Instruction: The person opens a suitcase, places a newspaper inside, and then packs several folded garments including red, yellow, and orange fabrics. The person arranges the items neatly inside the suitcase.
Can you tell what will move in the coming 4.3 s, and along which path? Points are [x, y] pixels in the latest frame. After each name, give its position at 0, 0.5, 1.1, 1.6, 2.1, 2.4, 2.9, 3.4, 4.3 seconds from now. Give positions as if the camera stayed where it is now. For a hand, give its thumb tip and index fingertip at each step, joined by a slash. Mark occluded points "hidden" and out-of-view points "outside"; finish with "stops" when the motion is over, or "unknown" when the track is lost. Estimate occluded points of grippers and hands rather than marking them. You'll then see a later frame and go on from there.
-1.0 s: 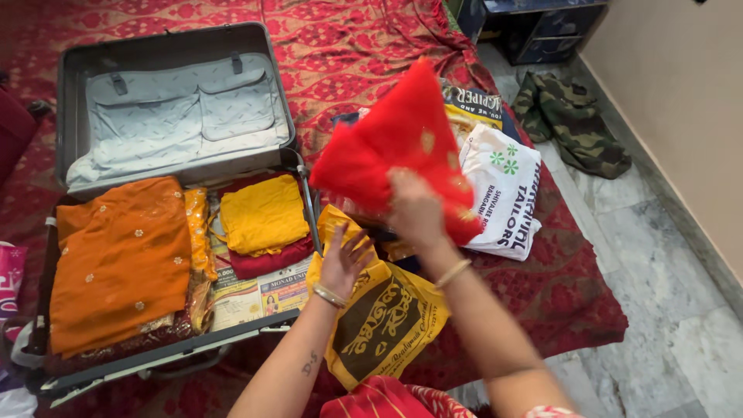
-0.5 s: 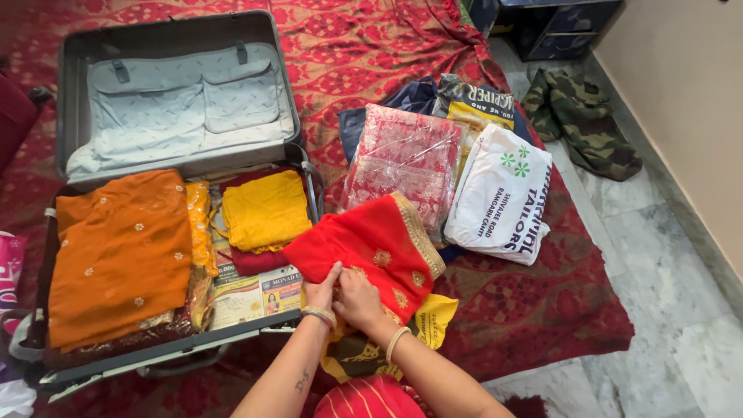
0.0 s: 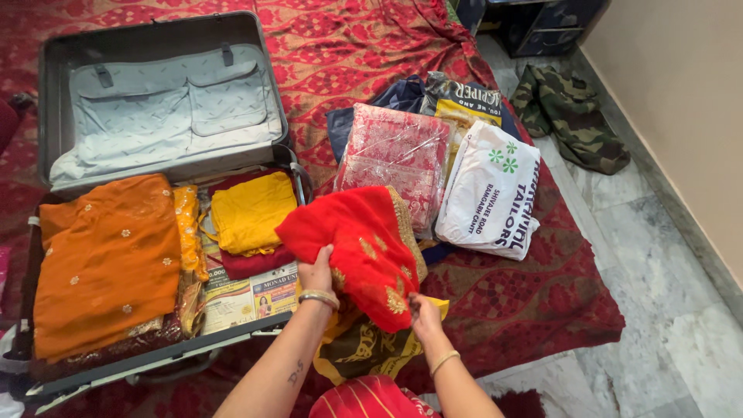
red saree with gold embroidery: [358, 250] [348, 231] [324, 236] [321, 251] [237, 289] [203, 311] [150, 309] [179, 252] [238, 271]
left hand: [329, 245]/[313, 243] [291, 213]/[305, 204] [154, 262]/[212, 228] [227, 291]/[227, 256] [152, 320]/[164, 289] [119, 335]/[126, 302] [109, 319]/[93, 279] [132, 286]/[129, 258] [194, 290]/[173, 279]
right hand: [412, 292]/[406, 288] [373, 237]/[352, 239] [363, 223]/[335, 222] [382, 223]/[353, 220] [317, 233]/[283, 228] [270, 254]/[257, 253] [182, 306]/[194, 275] [222, 245]/[224, 210] [295, 257]/[308, 223]

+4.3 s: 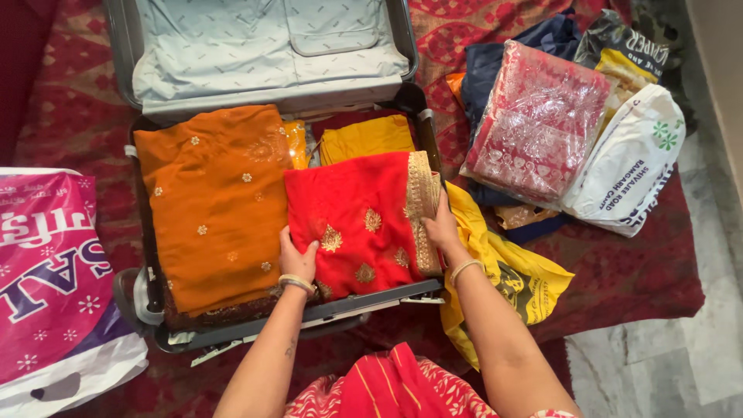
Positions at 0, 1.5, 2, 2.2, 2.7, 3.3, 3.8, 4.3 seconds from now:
red saree with gold embroidery: [362, 226] [363, 208] [358, 221] [356, 222] [366, 226] [367, 215] [373, 206] [374, 214]
left hand: [315, 242]/[290, 226] [349, 259]/[319, 254] [330, 268]/[305, 255] [330, 271]/[297, 243] [332, 226]/[295, 204] [319, 180]/[308, 164] [355, 211]/[360, 167] [344, 227]/[354, 172]
right hand: [423, 218]/[443, 182] [410, 249]/[425, 209] [412, 266]/[420, 218] [414, 272]/[422, 224] [419, 226]/[422, 196] [382, 173]/[390, 156] [374, 179]/[388, 150] [378, 191]/[391, 158]

